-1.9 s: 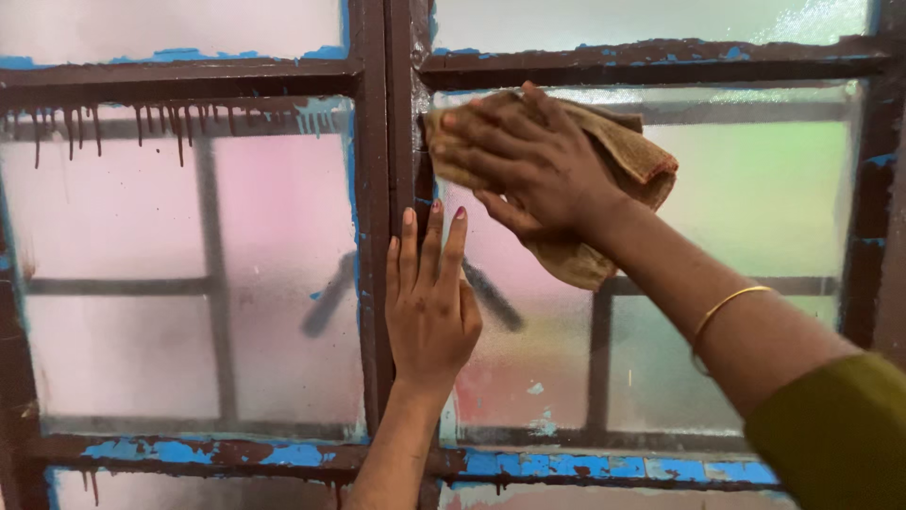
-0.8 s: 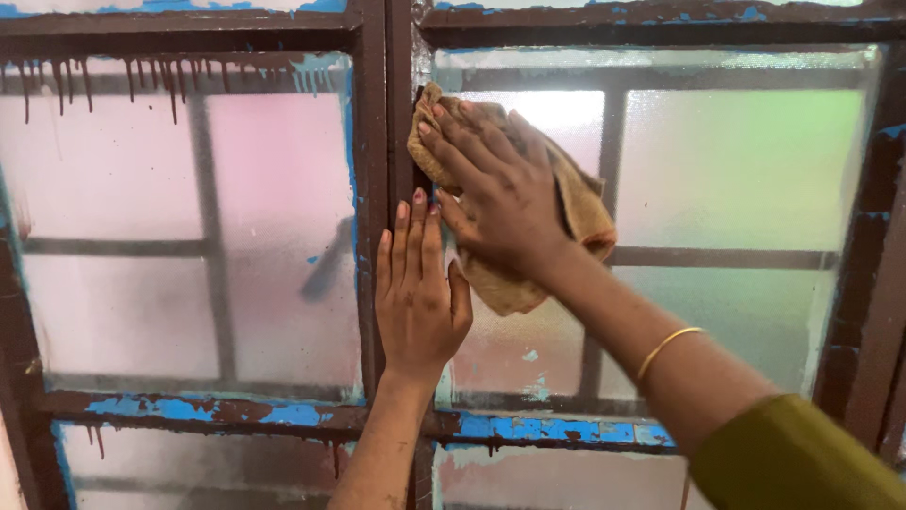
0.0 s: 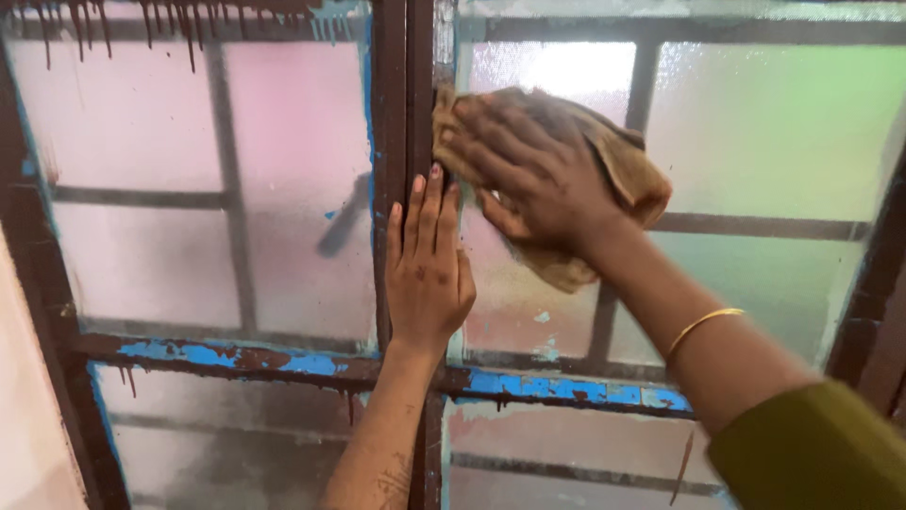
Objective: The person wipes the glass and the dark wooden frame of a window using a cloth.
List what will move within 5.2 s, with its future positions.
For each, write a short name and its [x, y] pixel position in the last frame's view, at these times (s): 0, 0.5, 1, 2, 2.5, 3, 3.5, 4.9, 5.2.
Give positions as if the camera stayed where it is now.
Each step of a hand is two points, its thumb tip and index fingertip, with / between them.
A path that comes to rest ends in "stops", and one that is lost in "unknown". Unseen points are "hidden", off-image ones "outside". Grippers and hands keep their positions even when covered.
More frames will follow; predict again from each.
tan cleaning cloth: [552, 181] [522, 280] [532, 339] [590, 340] [620, 345] [636, 293] [707, 250] [811, 146] [874, 122]
left hand: [451, 244]/[451, 182] [440, 286]/[422, 240] [432, 293]/[425, 242] [457, 302]/[488, 270] [479, 311]/[498, 277] [509, 287]/[525, 241] [505, 292]/[523, 246] [691, 122]/[691, 58] [730, 151]/[779, 84]
right hand: [479, 199]/[448, 135] [455, 281]/[442, 221] [477, 349]/[453, 297] [556, 397]/[506, 376] [571, 357]/[537, 316] [580, 326]/[537, 295] [643, 289]/[589, 250] [725, 143]/[726, 66] [788, 96]/[848, 3]

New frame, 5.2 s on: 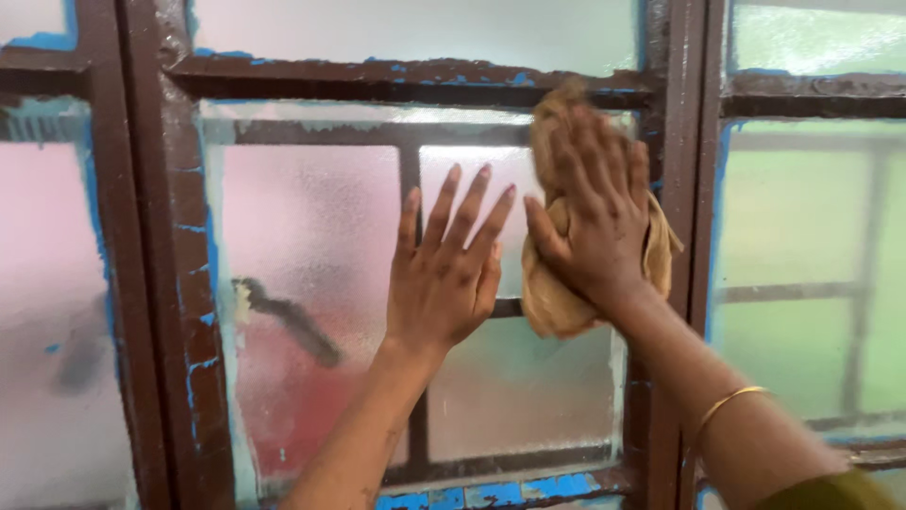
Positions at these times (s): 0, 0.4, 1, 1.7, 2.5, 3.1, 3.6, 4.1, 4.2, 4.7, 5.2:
tan cleaning cloth: [595, 220] [619, 221] [616, 264] [612, 304] [610, 384] [593, 418] [549, 412] [597, 387] [610, 372] [697, 345] [724, 252]
left hand: [491, 248]/[512, 190] [504, 256]/[525, 203] [505, 258]/[514, 202] [506, 325]/[532, 280] [502, 340]/[522, 294] [496, 351]/[517, 301] [495, 354]/[516, 304] [486, 363]/[509, 311] [489, 362]/[510, 309] [500, 355]/[513, 307] [653, 211]/[680, 143]
right hand: [531, 197]/[553, 122] [567, 186]/[596, 123] [573, 241]/[585, 191] [573, 280]/[586, 235] [567, 369]/[586, 319] [564, 391]/[594, 348] [512, 388]/[557, 343] [541, 411]/[526, 389] [563, 393]/[537, 372] [638, 322]/[658, 257] [665, 222]/[698, 148]

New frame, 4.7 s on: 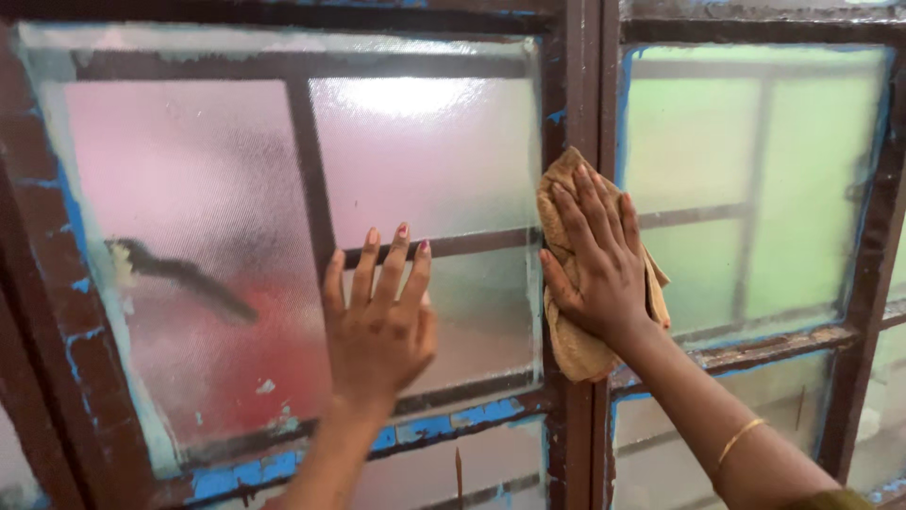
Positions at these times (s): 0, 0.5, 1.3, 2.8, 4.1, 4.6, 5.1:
tan cleaning cloth: [597, 266] [621, 176] [707, 83] [795, 102] [775, 120] [743, 130] [738, 133]
left hand: [417, 296]/[423, 246] [555, 140]/[575, 66] [613, 76]/[627, 19] [690, 23]/[683, 4] [652, 67]/[677, 3] [658, 52]/[669, 9] [683, 46]/[684, 4]
right hand: [546, 251]/[560, 185] [567, 151]/[593, 71] [669, 39]/outside [757, 72]/[777, 5] [789, 62]/[842, 40] [733, 76]/[775, 39] [716, 81]/[732, 26]

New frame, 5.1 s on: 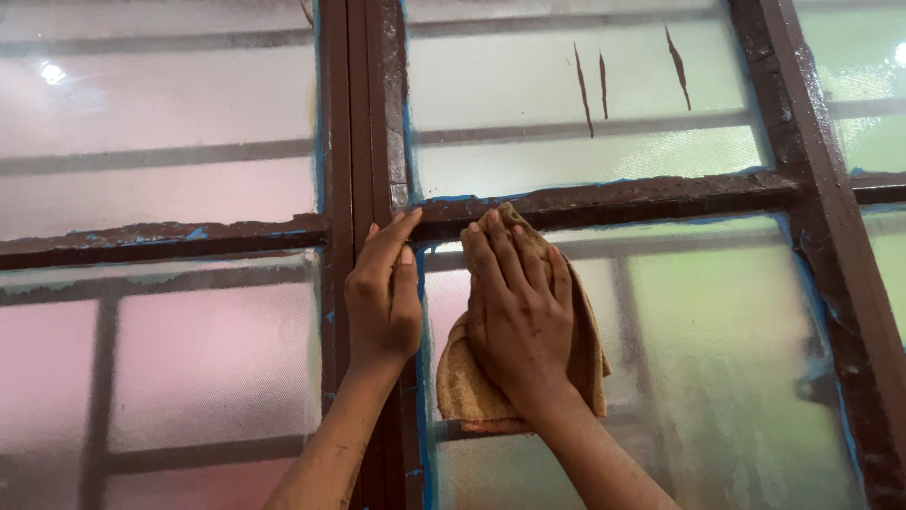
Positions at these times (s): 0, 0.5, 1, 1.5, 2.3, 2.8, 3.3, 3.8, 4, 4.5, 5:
tan cleaning cloth: [521, 329] [494, 337] [512, 370] [534, 401] [648, 330] [576, 353] [537, 412] [560, 481] [580, 484] [637, 373] [657, 323]
left hand: [403, 251]/[416, 213] [416, 251]/[420, 217] [429, 320]/[441, 276] [444, 350]/[471, 297] [459, 348]/[469, 293] [453, 346]/[457, 288] [472, 370]/[482, 316] [457, 457]/[459, 405] [480, 477]/[470, 427] [530, 373]/[525, 305] [533, 376]/[525, 311]
right hand: [481, 275]/[476, 225] [441, 296]/[426, 246] [437, 344]/[427, 298] [449, 391]/[446, 352] [595, 298]/[593, 241] [515, 324]/[511, 263] [463, 404]/[459, 339] [480, 508]/[469, 462] outside/[497, 492] [561, 384]/[518, 347] [594, 297]/[586, 233]

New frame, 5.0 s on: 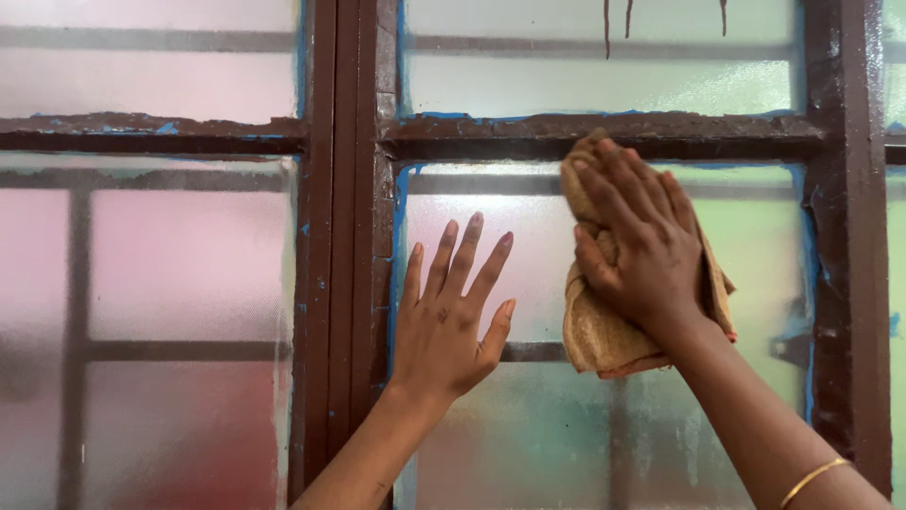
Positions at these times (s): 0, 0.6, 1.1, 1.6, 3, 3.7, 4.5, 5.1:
tan cleaning cloth: [641, 264] [673, 317] [585, 334] [649, 338] [673, 361] [545, 406] [503, 505] outside
left hand: [508, 304]/[508, 238] [494, 319]/[498, 259] [493, 320]/[499, 262] [495, 324]/[501, 267] [489, 368]/[497, 309] [492, 372]/[484, 298] [477, 492]/[426, 422] outside/[509, 427]
right hand: [581, 231]/[583, 162] [639, 269]/[680, 213] [513, 290]/[574, 218] [580, 374]/[565, 256] [632, 325]/[673, 264] [511, 357]/[559, 310] outside/[418, 454] outside/[457, 503]

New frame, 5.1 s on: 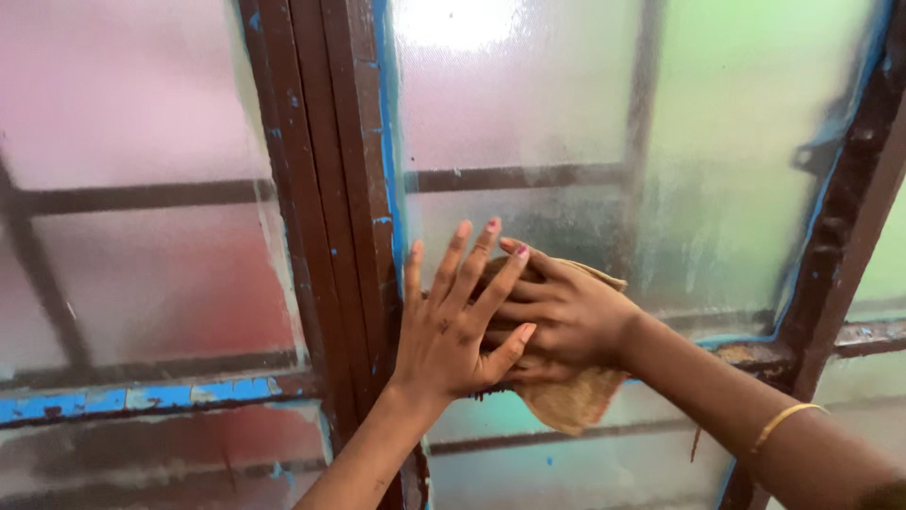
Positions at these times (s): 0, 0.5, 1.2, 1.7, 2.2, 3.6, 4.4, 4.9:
tan cleaning cloth: [559, 337] [634, 326] [730, 280] [789, 150] [832, 40] [801, 245] [707, 230] [639, 11]
left hand: [532, 327]/[522, 249] [585, 317]/[585, 242] [679, 260]/[690, 182] [758, 81]/outside outside [717, 229]/[761, 173] [646, 201]/[661, 141] outside
right hand: [495, 377]/[470, 322] [584, 373]/[568, 334] [678, 326]/[642, 291] [714, 169]/[675, 134] [768, 26]/outside [763, 219]/[830, 158] [660, 196]/[715, 120] [541, 11]/outside

